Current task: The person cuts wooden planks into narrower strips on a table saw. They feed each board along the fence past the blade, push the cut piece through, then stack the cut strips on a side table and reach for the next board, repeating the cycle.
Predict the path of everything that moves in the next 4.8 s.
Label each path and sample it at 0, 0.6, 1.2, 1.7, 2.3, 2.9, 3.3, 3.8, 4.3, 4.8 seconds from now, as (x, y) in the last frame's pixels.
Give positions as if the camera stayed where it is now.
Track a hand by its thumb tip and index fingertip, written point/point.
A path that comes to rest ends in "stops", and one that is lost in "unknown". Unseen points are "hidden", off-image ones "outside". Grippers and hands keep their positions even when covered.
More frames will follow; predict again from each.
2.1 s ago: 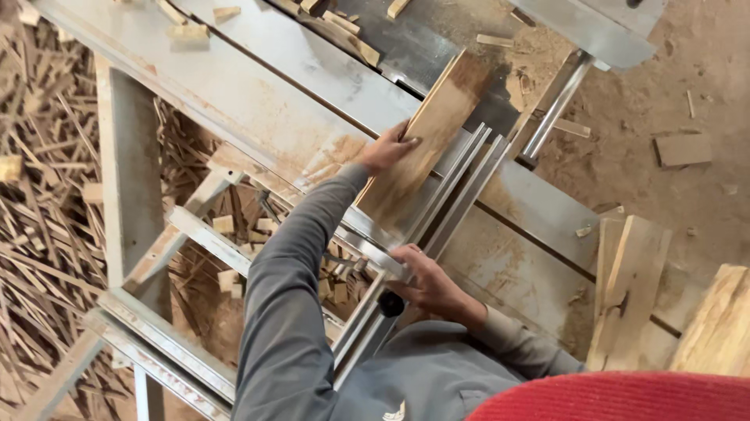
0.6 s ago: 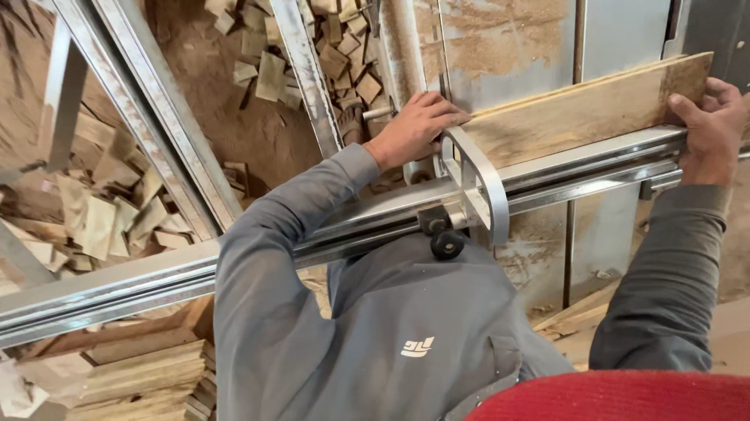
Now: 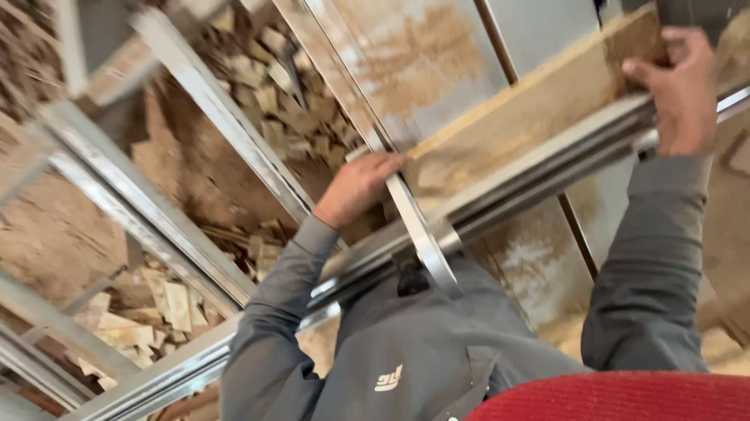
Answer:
yellowish wooden planks: (530, 117) (506, 97) (499, 102) (515, 123) (519, 119) (563, 88) (553, 97) (559, 95) (555, 95) (545, 103)
left hand: (387, 179)/(402, 160) (382, 157)/(392, 139) (379, 154)/(387, 145) (386, 175)/(394, 159) (392, 183)/(400, 155) (425, 180)/(431, 143) (433, 185)/(428, 149) (437, 188)/(427, 146) (432, 191)/(424, 149) (409, 160)/(429, 141)
right hand: (629, 69)/(659, 39) (598, 41)/(630, 9) (586, 42)/(630, 5) unknown

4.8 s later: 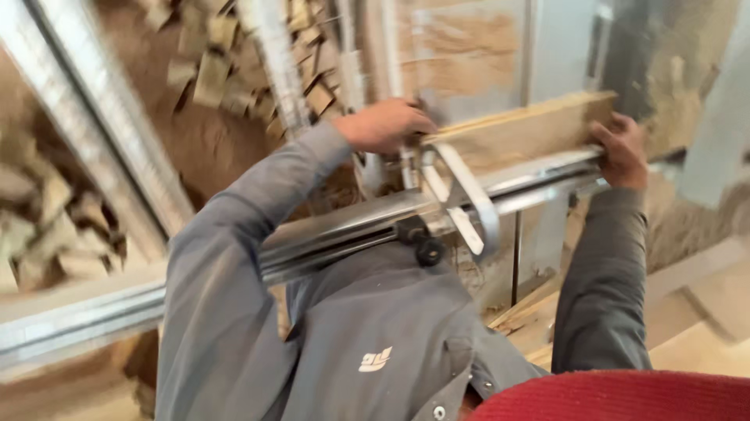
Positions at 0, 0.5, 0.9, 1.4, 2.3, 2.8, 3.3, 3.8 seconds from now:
yellowish wooden planks: (521, 138) (504, 130) (504, 122) (504, 67) outside (486, 3) (517, 42) (564, 80)
sliding saw table with crosscut fence: (510, 189) (510, 189) (505, 192) (507, 130) outside (487, 60) (528, 146) (528, 146)
left hand: (408, 145)/(435, 134) (464, 116)/(455, 98) (450, 112)/(444, 95) (446, 60)/(443, 38) outside (447, 8)/outside (497, 49)/(503, 32) (555, 46)/(537, 47)
right hand: (593, 122)/(605, 108) (458, 185)/(469, 180) (464, 175)/(468, 172) (463, 119)/(466, 110) outside (449, 47)/(458, 39) (536, 106)/(571, 107) (562, 102)/(592, 75)

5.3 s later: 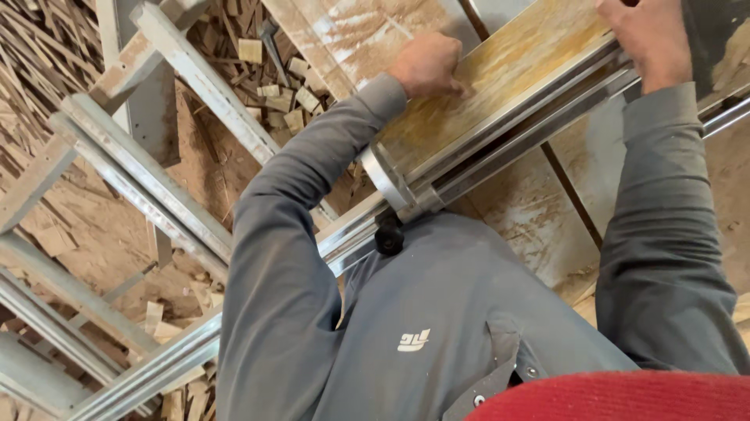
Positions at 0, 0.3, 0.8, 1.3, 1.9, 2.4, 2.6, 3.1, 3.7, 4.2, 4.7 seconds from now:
yellowish wooden planks: (498, 76) (489, 78) (480, 66) (434, 7) outside outside outside outside outside (670, 283) outside
wooden planks with dark knot: (607, 219) (607, 219) (607, 219) (607, 219) (607, 219) (607, 219) (607, 219) (590, 194) (588, 220) (585, 228) (582, 235)
sliding saw table with crosscut fence: (480, 158) (480, 158) (480, 142) (433, 73) (421, 32) (438, 60) (445, 53) stops
left hand: (462, 93)/(442, 68) (460, 93)/(443, 70) (450, 86)/(430, 62) (403, 28)/(384, 1) outside outside outside outside outside (568, 286)/(608, 269) (491, 399)/(524, 393)
right hand: (606, 10)/(614, 6) (579, 15)/outside (454, 123)/(461, 120) (411, 62)/(413, 59) (380, 19)/(384, 15) (386, 100)/(404, 65) (468, 177)/(499, 165) (517, 222)/(570, 228) (551, 200)/(605, 217) (515, 306)/(568, 307) outside

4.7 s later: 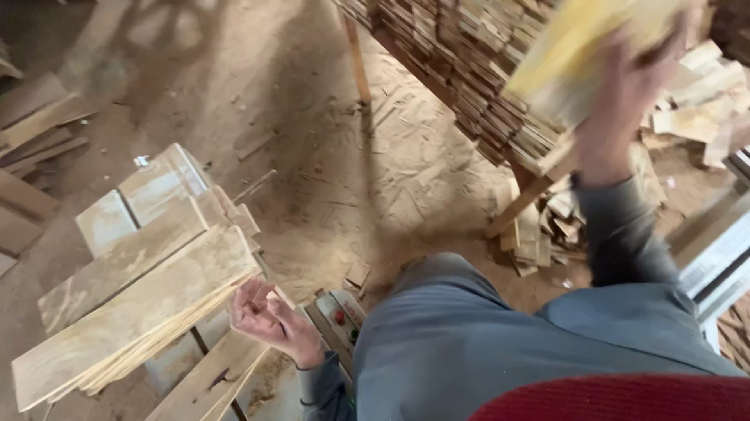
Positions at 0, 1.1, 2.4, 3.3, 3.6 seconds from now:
wooden planks with dark knot: (217, 380) (217, 380) outside outside outside
left hand: (271, 302)/(242, 291) (256, 350)/(245, 354) outside outside outside
right hand: (615, 45)/(675, 18) (324, 211)/(296, 180) outside outside outside

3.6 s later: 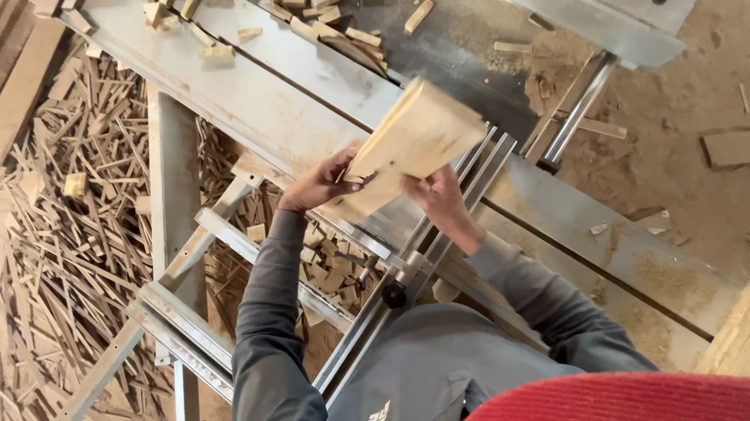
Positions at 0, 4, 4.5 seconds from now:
wooden planks with dark knot: (401, 152) (432, 187) (444, 171)
left hand: (360, 188)/(369, 153) (366, 257)/(366, 229) (381, 253)/(379, 227)
right hand: (403, 186)/(411, 160) (469, 141)/(484, 125) (479, 129)/(478, 115)

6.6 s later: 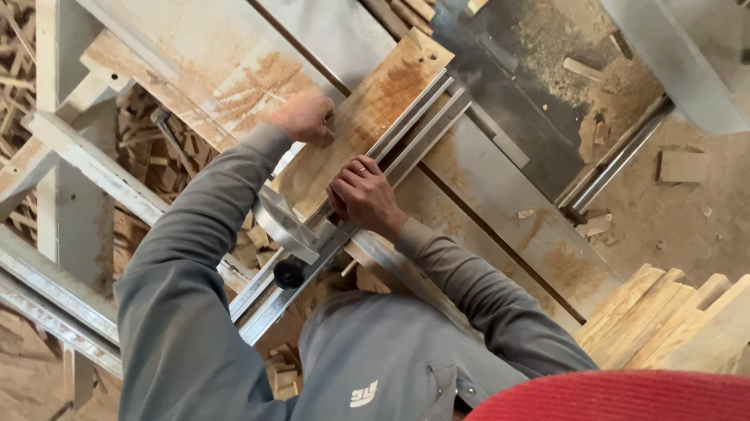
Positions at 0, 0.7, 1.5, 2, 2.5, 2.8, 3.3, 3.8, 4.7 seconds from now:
wooden planks with dark knot: (363, 123) (322, 101) (353, 119) (360, 104) (373, 86) (370, 95) (368, 107) (368, 118) (332, 84)
sliding saw table with crosscut fence: (363, 187) (325, 164) (356, 175) (358, 170) (358, 170) (358, 170) (358, 170) (358, 170) (331, 133)
left hand: (326, 140)/(321, 124) (298, 112)/(292, 98) (336, 122)/(328, 98) (355, 106)/(348, 86) (292, 38)/(332, 62) (330, 123)/(344, 91) (320, 150)/(328, 113) (335, 149)/(320, 127) (303, 125)/(289, 96)
right hand: (328, 187)/(337, 189) (295, 165)/(303, 165) (327, 172)/(333, 174) (388, 129)/(408, 112) (379, 92)/(387, 64) (398, 90)/(412, 42) (407, 51)/(418, 40) (415, 64)/(428, 42) (309, 133)/(309, 130)

